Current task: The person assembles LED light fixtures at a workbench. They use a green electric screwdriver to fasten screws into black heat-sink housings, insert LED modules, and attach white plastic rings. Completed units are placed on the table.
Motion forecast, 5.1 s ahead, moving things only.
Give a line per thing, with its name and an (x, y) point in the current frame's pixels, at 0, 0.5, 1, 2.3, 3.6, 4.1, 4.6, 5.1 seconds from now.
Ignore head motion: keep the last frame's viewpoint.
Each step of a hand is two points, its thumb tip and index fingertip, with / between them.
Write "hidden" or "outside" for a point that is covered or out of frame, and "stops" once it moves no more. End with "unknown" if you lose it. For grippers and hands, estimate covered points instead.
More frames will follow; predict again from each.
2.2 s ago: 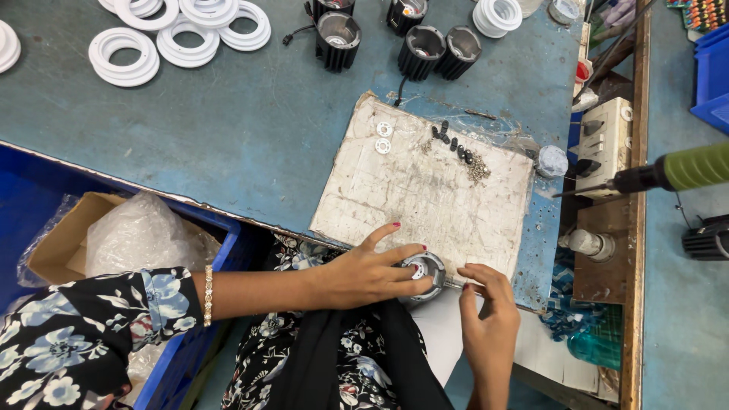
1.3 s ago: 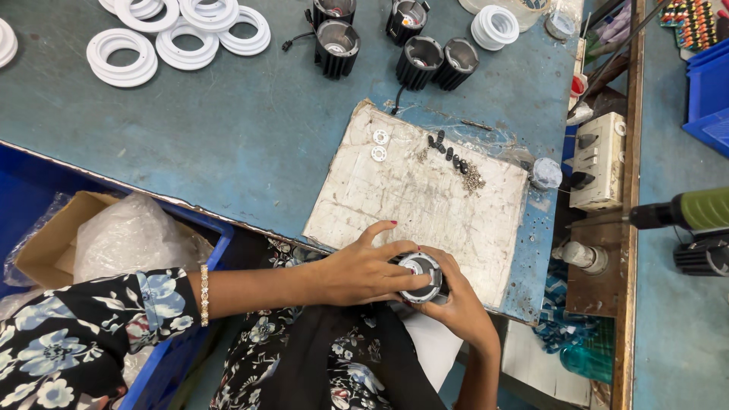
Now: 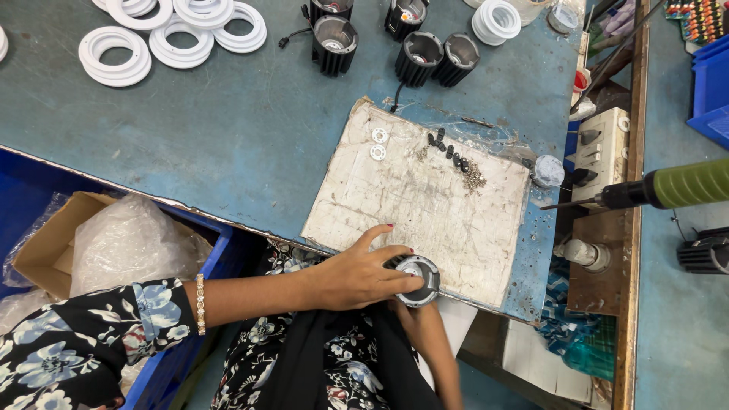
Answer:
green electric screwdriver: (679, 186) (679, 186) (679, 186) (679, 186) outside (700, 216) (656, 192) (681, 190)
small metal screw: hidden hidden hidden (481, 196) (573, 233) (534, 233) hidden hidden
right hand: (395, 302)/(396, 287) (406, 304)/(429, 257) (451, 247)/(440, 220) (480, 198)/(484, 195) (575, 230)/(579, 233) (534, 238)/(539, 233) outside (534, 213)/(534, 206)

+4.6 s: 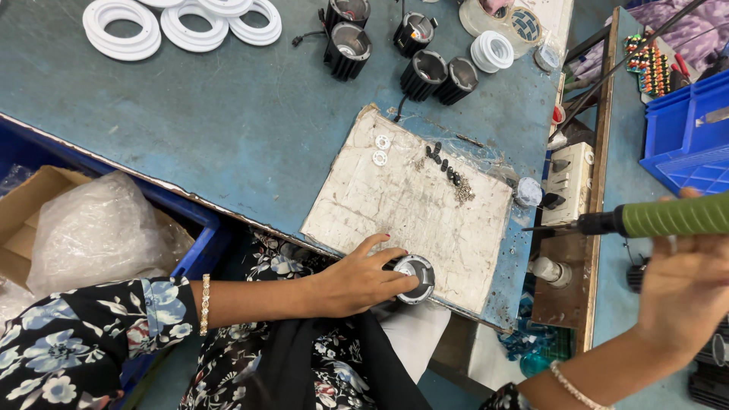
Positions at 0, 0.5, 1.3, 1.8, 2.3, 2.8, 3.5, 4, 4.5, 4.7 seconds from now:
green electric screwdriver: (665, 216) (682, 216) (682, 216) (682, 216) (682, 199) (683, 212) (663, 230) (675, 221) (645, 275) (619, 298)
small metal screw: hidden hidden hidden (510, 235) (533, 216) (547, 223) (524, 240) (529, 232) (483, 282) (450, 288)
right hand: (719, 261)/(704, 211) (518, 228)/(519, 222) (498, 231)/(500, 228) (519, 236)/(518, 229) (535, 215)/(535, 215) (553, 223)/(558, 227) (531, 252)/(534, 240) (725, 215)/(702, 209) outside/(702, 259) outside/(670, 292)

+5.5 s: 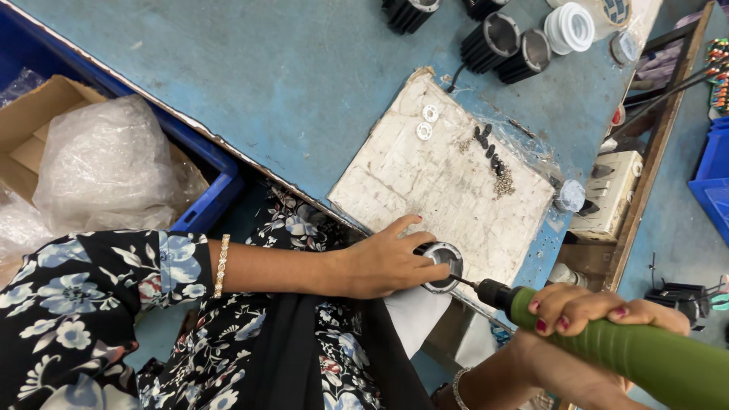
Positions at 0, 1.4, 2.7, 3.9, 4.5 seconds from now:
green electric screwdriver: (624, 344) (622, 341) (632, 352) (625, 360) (623, 359)
right hand: outside/(626, 317) (646, 409)/(635, 317) outside/(617, 320) outside/(629, 331) outside/(627, 330)

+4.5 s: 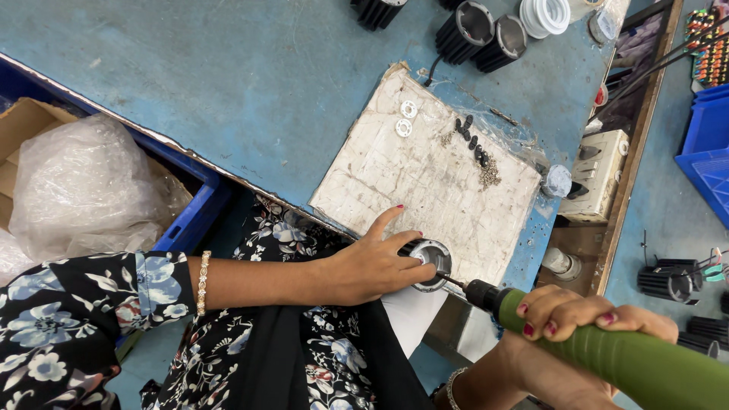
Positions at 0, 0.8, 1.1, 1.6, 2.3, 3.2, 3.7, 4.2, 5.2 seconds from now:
black finned heat-sink housing: (427, 264) (426, 264) (426, 264) (426, 263) (439, 252) stops
green electric screwdriver: (615, 352) (608, 344) (605, 342) (626, 342) (691, 302) (723, 333) (706, 348) (663, 400) (662, 394)
small metal screw: hidden hidden hidden hidden hidden (464, 146) (480, 179) (451, 323) (450, 316)
left hand: (400, 275)/(429, 270) (402, 275)/(429, 269) (399, 278)/(429, 268) (401, 280)/(430, 273) (415, 279)/(464, 253) (454, 177)/(455, 167) (474, 188)/(474, 181) (448, 327)/(444, 315) (450, 334)/(454, 303)
right hand: outside/(616, 324) outside/(597, 313) outside/(583, 306) outside/(640, 318) outside/(692, 284) outside/(668, 299) outside/(662, 319) outside/(700, 406) outside/(689, 377)

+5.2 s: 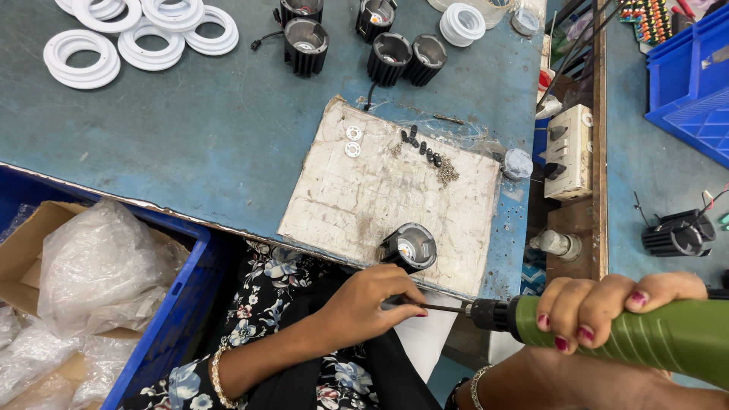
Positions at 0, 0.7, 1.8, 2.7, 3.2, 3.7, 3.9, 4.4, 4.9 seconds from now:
black finned heat-sink housing: (409, 249) (405, 271) (401, 270) (404, 276) stops
green electric screwdriver: (621, 330) (624, 320) (606, 310) (593, 292) (586, 295) (584, 301) (583, 302) (582, 300) (576, 293)
left hand: (424, 321)/(421, 293) (403, 301)/(407, 251) (379, 287)/(390, 269) (385, 295)/(393, 274) (379, 291)/(393, 273) stops
right hand: (722, 394)/(641, 307) outside/(638, 306) (679, 399)/(562, 297) (621, 360)/(532, 256) (623, 376)/(520, 272) (616, 387)/(521, 280) (629, 387)/(525, 273) (615, 379)/(528, 269) (598, 362)/(525, 255)

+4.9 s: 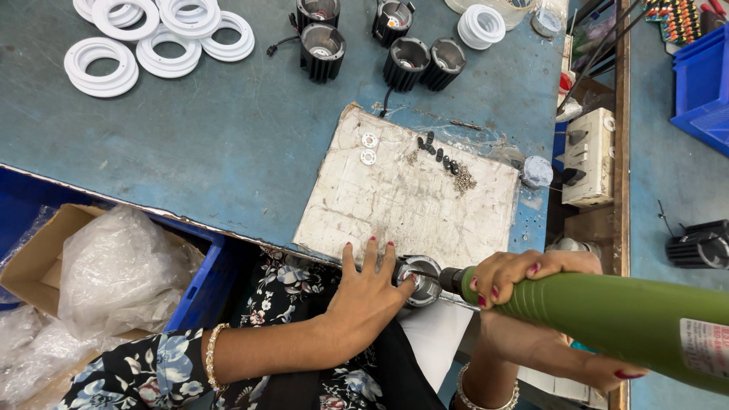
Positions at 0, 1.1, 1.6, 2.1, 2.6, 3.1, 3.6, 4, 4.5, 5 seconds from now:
green electric screwdriver: (601, 311) (599, 307) (600, 307) (619, 282) (626, 302) (626, 326) (617, 319) (600, 332) (569, 335) (639, 301)
left hand: (387, 295)/(409, 274) (409, 304)/(410, 277) stops
right hand: (627, 390)/(545, 266) (593, 372)/(513, 263) (492, 265)/(507, 260) (515, 256)/(530, 253) (523, 271)/(539, 263) (543, 290)/(560, 281) (534, 285)/(551, 275) (530, 275)/(544, 277) (529, 279)/(554, 287) (653, 263)/(655, 274)

